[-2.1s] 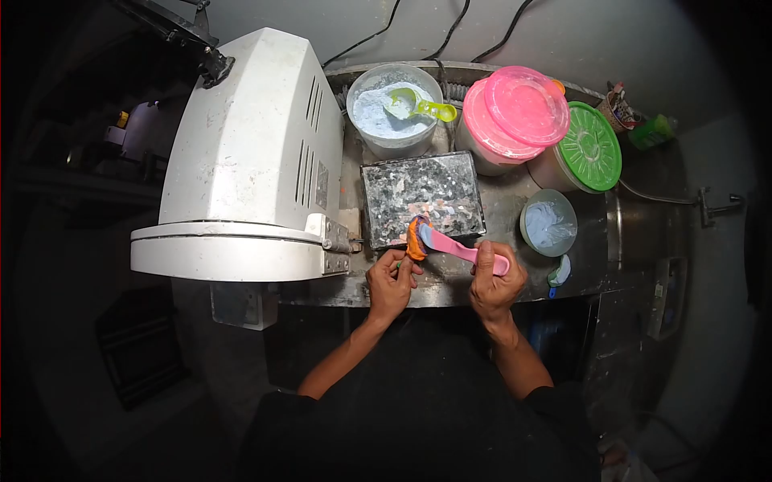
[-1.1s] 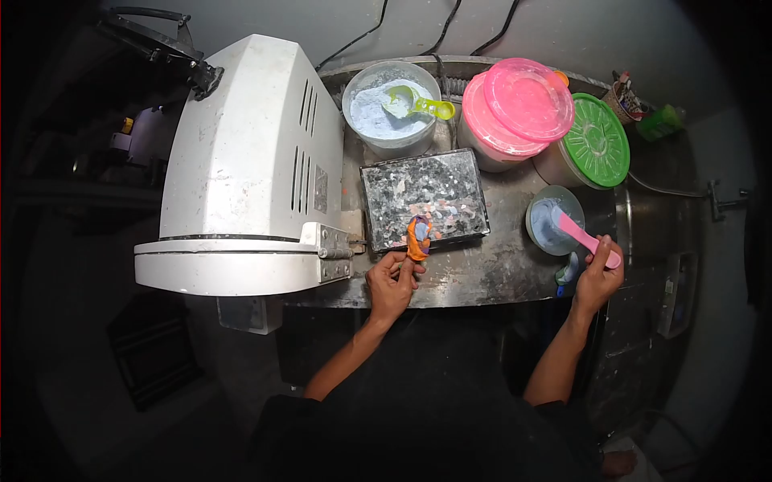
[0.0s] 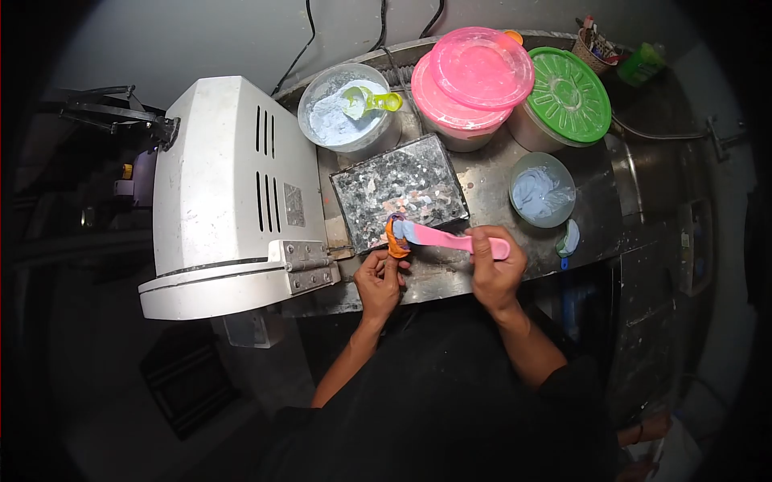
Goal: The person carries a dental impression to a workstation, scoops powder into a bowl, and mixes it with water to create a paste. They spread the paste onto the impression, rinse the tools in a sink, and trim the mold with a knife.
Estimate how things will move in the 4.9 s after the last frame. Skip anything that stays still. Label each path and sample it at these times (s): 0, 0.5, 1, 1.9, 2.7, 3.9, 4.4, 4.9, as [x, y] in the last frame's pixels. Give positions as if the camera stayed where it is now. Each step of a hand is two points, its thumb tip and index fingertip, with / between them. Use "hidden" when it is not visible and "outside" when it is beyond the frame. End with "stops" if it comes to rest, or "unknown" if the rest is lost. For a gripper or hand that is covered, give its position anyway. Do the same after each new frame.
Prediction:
pink spatula: [455, 242] [426, 263] [569, 209] [536, 216] [427, 259] [563, 209] [557, 213] [507, 224]
right hand: [474, 232]/[471, 236] [438, 269]/[443, 270] [582, 208]/[581, 207] [567, 215]/[554, 214] [439, 257]/[443, 258] [571, 207]/[573, 203] [570, 206]/[564, 209] [538, 216]/[526, 218]

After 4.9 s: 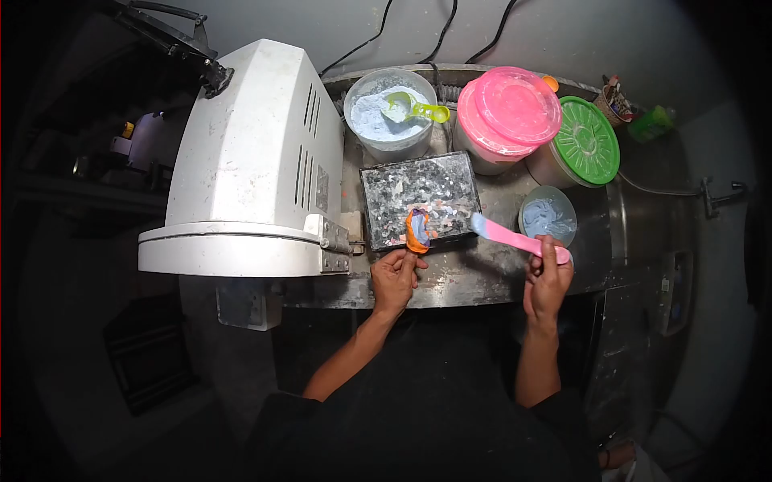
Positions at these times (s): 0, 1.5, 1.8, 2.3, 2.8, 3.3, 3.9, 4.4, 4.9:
pink spatula: [521, 242] [547, 236] [565, 242] [486, 245] [448, 242] [558, 240] [550, 243] [548, 244] [457, 251]
right hand: [549, 239]/[538, 239] [555, 237]/[556, 235] [585, 245]/[576, 242] [512, 239]/[503, 239] [452, 246]/[455, 242] [577, 248]/[571, 244] [558, 242]/[559, 238] [574, 248]/[564, 242] [464, 258]/[470, 251]

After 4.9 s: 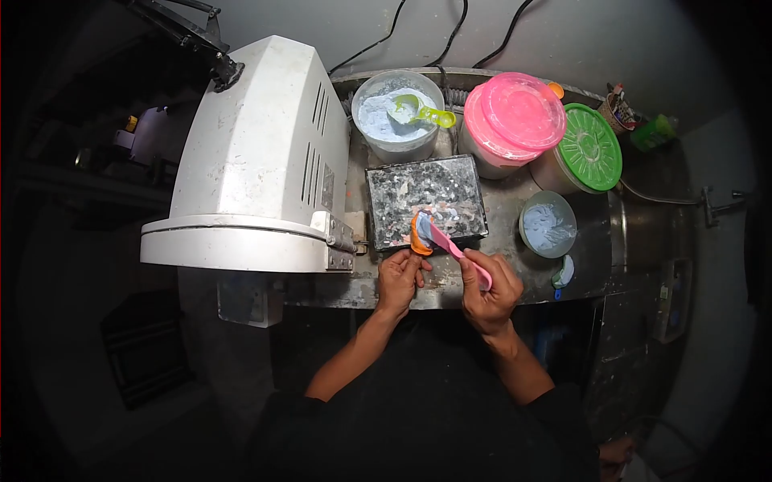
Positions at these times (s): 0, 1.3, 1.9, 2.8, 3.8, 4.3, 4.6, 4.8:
orange dental impression tray: [421, 234] [423, 237] [418, 234] [415, 247] [421, 267] [485, 261] [502, 262] [508, 271]
pink spatula: [457, 253] [563, 241] stops
translucent bright pink lid: [523, 111] [523, 111] [523, 111] [518, 110] [402, 109] [416, 105] stops
left hand: [418, 253]/[425, 259] [417, 259]/[423, 264] [413, 255]/[420, 264] [408, 268]/[417, 269] [412, 288]/[420, 287] [490, 286]/[492, 287] [505, 284]/[507, 287] [505, 295]/[508, 297]
right hand: [465, 260]/[471, 253] [454, 164]/[456, 157] [447, 259]/[456, 262] [498, 137]/[515, 74] [394, 144]/[387, 65] [499, 311]/[503, 307] [500, 295]/[496, 293] [507, 298]/[503, 296]

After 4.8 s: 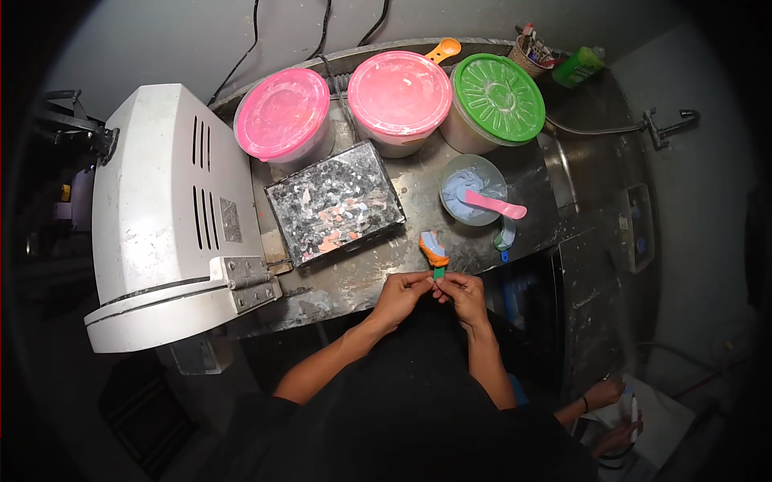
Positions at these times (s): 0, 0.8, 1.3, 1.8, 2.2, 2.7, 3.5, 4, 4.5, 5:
orange dental impression tray: [433, 251] [447, 261] stops
pink spatula: [492, 205] [494, 204] [504, 220] [467, 227] [439, 249] [484, 262] [475, 274] [483, 268] [396, 265] [437, 258]
translucent gray-green mixing bowl: [473, 190] [473, 190] [467, 225] [425, 210] [404, 205] [362, 222] [368, 238] [380, 237] [379, 233] [377, 225]
left hand: [432, 279]/[438, 279] [436, 224]/[429, 207] [431, 188]/[468, 194] [369, 200]/[413, 180] [354, 211]/[384, 178] [298, 227]/[336, 195] [300, 233]/[343, 206] [308, 229]/[353, 206] [309, 239]/[354, 203] [317, 232]/[350, 199]
right hand: [438, 280]/[434, 279] [499, 221]/[513, 211] [514, 223]/[522, 202] [477, 243]/[483, 233] [461, 251]/[451, 252] [507, 272]/[498, 268] [482, 286]/[486, 279] [506, 287]/[502, 274] [396, 284]/[403, 267] [462, 261]/[458, 271]

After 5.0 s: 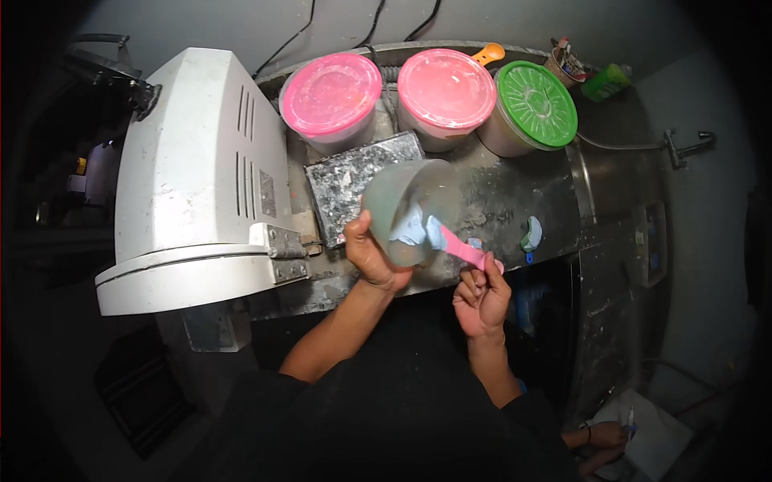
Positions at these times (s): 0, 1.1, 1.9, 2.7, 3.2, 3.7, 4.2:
pink spatula: [464, 252] [503, 265] [503, 275] [419, 264] [423, 252] [425, 248] [429, 250]
translucent gray-green mixing bowl: [410, 213] [393, 236] [400, 237] [406, 235] [400, 232] [399, 218] [402, 213]
left hand: [356, 211]/[390, 183] [334, 233]/[374, 205] [342, 228]/[384, 202] [346, 214]/[397, 195] [342, 215]/[390, 186] [347, 201]/[388, 180] [330, 210]/[377, 173]
right hand: [492, 254]/[488, 263] [510, 275]/[512, 269] [515, 291]/[517, 285] [441, 292]/[429, 273] [431, 279]/[431, 258] [428, 274]/[436, 261] [436, 271]/[444, 258]

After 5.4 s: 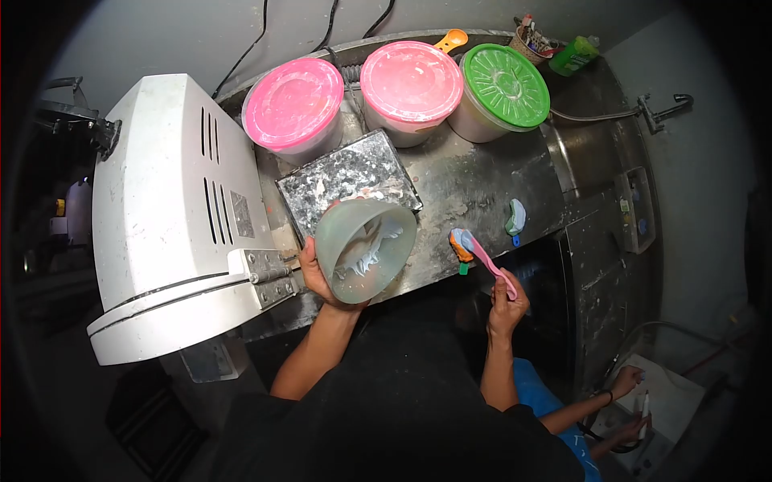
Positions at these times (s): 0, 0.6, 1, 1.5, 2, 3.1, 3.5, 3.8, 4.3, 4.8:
pink spatula: [489, 263] [485, 268] [486, 269] [475, 239] [432, 255] stops
translucent gray-green mixing bowl: [365, 249] [364, 254] [367, 252] [443, 230] [413, 210] [399, 242] [407, 240] [411, 236] [470, 213] [397, 198]
left hand: [302, 238]/[345, 203] [304, 241]/[338, 206] [305, 238]/[347, 203] [380, 210]/[426, 195] [367, 202]/[399, 181] [347, 226]/[380, 207] [353, 221]/[388, 206] [357, 220]/[393, 204] [424, 190]/[458, 178] [341, 200]/[375, 173]
right hand: [499, 277]/[501, 270] [487, 281]/[492, 273] [492, 283]/[498, 276] [499, 252]/[502, 232] [471, 254]/[499, 226] [455, 252]/[492, 231] [456, 258]/[487, 234] [466, 263]/[491, 239] [588, 229]/[588, 194] [471, 262]/[483, 239]

